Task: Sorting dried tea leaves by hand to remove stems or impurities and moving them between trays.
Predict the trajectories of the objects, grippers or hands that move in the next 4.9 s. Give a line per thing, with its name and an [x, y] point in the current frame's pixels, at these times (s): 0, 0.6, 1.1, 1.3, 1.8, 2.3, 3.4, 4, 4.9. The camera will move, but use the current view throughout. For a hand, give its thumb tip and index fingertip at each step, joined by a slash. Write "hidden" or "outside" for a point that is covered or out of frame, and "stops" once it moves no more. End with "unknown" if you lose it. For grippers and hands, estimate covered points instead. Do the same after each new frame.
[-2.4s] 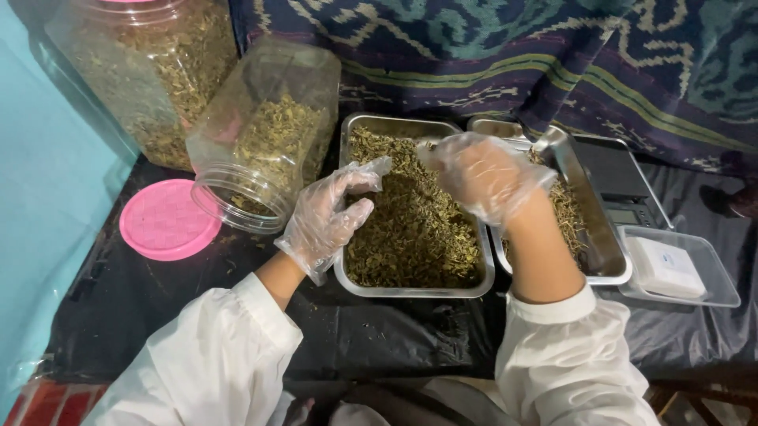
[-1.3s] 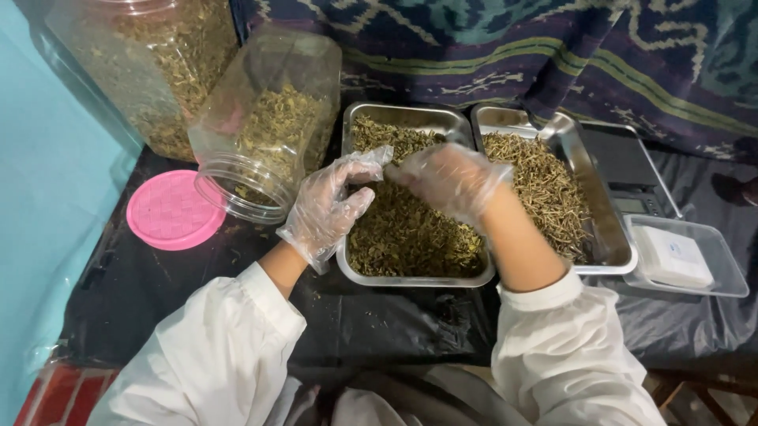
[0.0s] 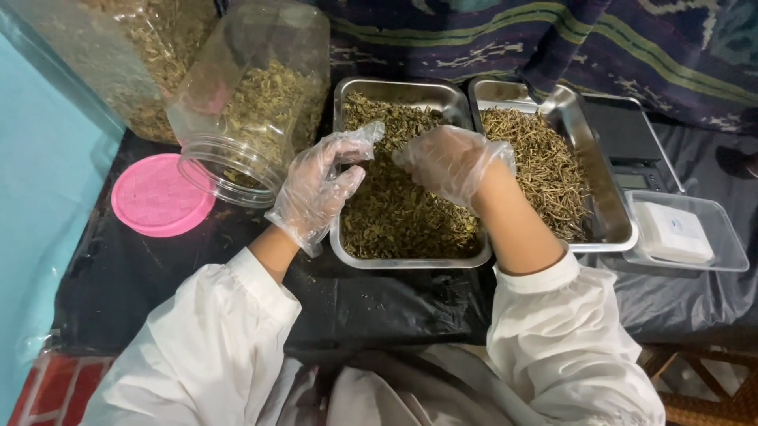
right hand: [425, 163]/[427, 164] [449, 160]/[451, 160] [558, 101]/[584, 135] [508, 146]/[542, 153] [485, 175]/[491, 180] [464, 176]/[450, 167] [471, 173]/[473, 178] [460, 157]/[446, 149] [443, 161]/[469, 159]

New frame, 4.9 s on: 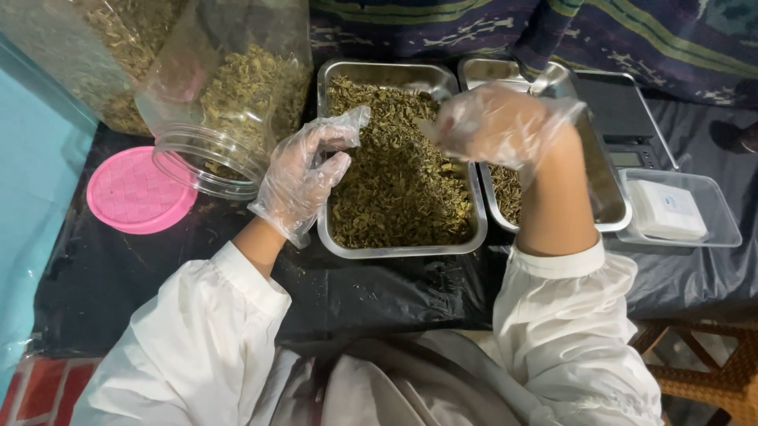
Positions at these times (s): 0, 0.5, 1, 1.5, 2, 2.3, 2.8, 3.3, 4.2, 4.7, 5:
right hand: [429, 144]/[457, 141] [390, 180]/[395, 188] [411, 166]/[414, 174] [378, 170]/[383, 177] [378, 162]/[383, 169] [374, 153]/[379, 162] [422, 137]/[420, 146] [612, 110]/[486, 144] [397, 140]/[424, 146] [544, 96]/[541, 83] [495, 84]/[514, 91]

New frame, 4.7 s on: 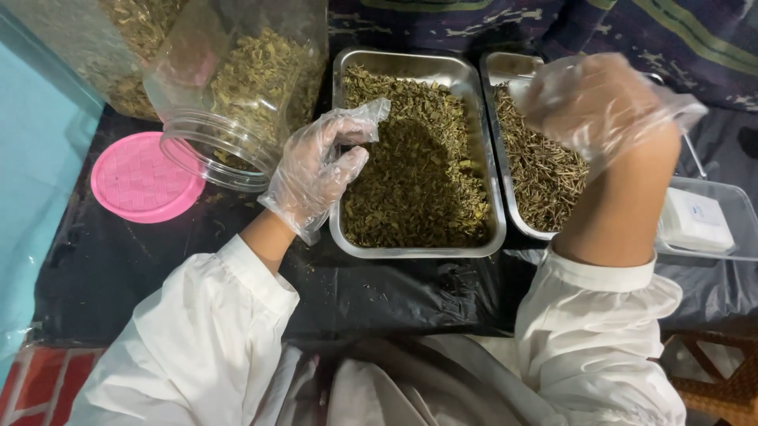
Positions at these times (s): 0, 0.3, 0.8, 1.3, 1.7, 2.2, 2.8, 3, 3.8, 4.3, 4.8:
pile of dried green tea leaves: [413, 163] [413, 163] [381, 174] [393, 173] [411, 169] [412, 167] [388, 160] [407, 166] [397, 174] [410, 164] [410, 164]
right hand: [575, 95]/[572, 80] [526, 79]/[544, 88] [354, 215]/[390, 161] [392, 165]/[403, 132] [440, 120]/[440, 99] [596, 122]/[482, 140] [408, 198]/[404, 205] [430, 160]/[415, 141] [460, 216]/[436, 176] [469, 181]/[451, 150] [499, 121]/[490, 128]

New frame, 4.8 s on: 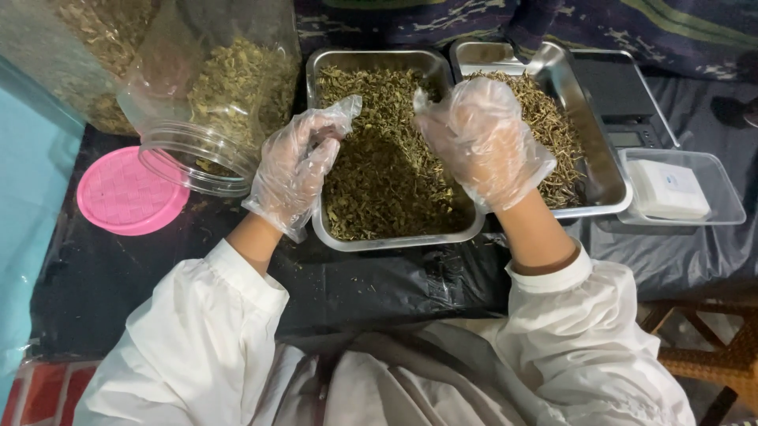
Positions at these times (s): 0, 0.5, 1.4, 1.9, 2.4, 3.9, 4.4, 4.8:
right hand: [467, 108]/[459, 116] [427, 146]/[414, 155] [395, 193]/[409, 182] [408, 171]/[413, 177] [419, 153]/[425, 159] [452, 141]/[432, 131] [422, 143]/[431, 147] [428, 145]/[435, 145]

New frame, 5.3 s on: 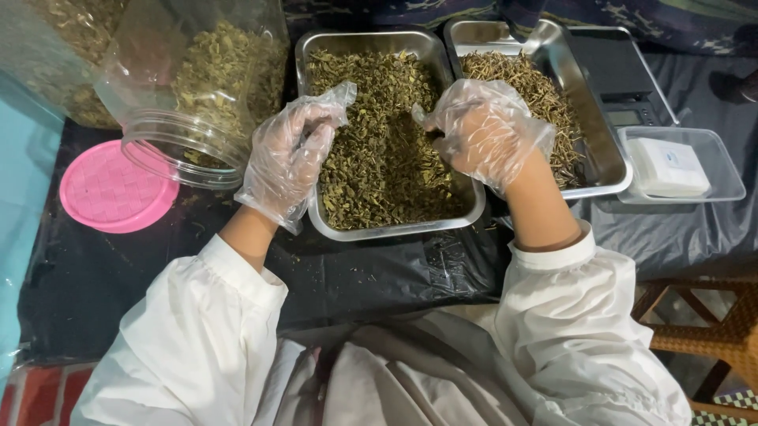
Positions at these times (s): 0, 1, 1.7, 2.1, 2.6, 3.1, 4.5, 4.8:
left hand: [328, 122]/[337, 112] [326, 127]/[338, 113] [326, 127]/[337, 113] [324, 127]/[336, 114] [323, 124]/[336, 114] [326, 122]/[332, 110] [315, 117]/[317, 99] [311, 115]/[315, 95]
right hand: [426, 129]/[429, 119] [547, 77]/[534, 81] [413, 106]/[435, 106] [426, 108]/[431, 109] [541, 88]/[493, 78] [387, 133]/[386, 92] [378, 146]/[370, 102] [389, 131]/[369, 96]

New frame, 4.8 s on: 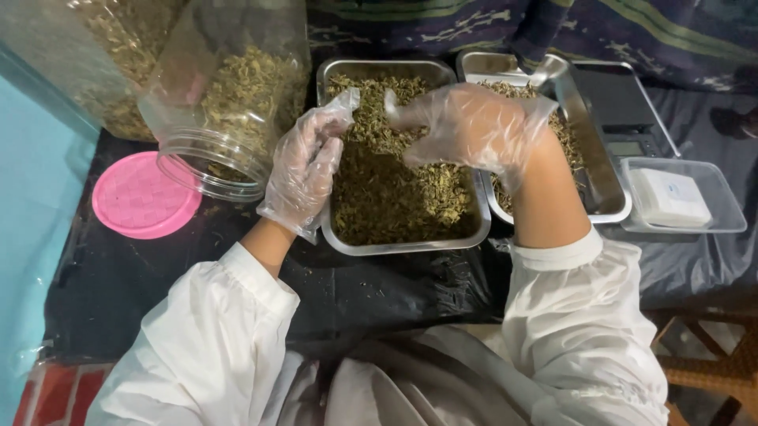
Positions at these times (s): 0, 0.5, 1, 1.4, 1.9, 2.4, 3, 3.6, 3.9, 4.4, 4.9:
left hand: [333, 135]/[338, 117] [336, 138]/[339, 119] [337, 139]/[339, 119] [335, 138]/[339, 117] [334, 140]/[343, 121] [342, 147]/[341, 121] [346, 156]/[340, 128] stops
right hand: [405, 153]/[387, 120] [446, 139]/[428, 127] [423, 129]/[426, 136] [420, 120]/[423, 130] [512, 114]/[506, 118] [488, 90]/[530, 92] [433, 147]/[451, 147] [442, 154]/[445, 154] [433, 151]/[424, 145] [426, 158]/[418, 150] [532, 125]/[546, 113]

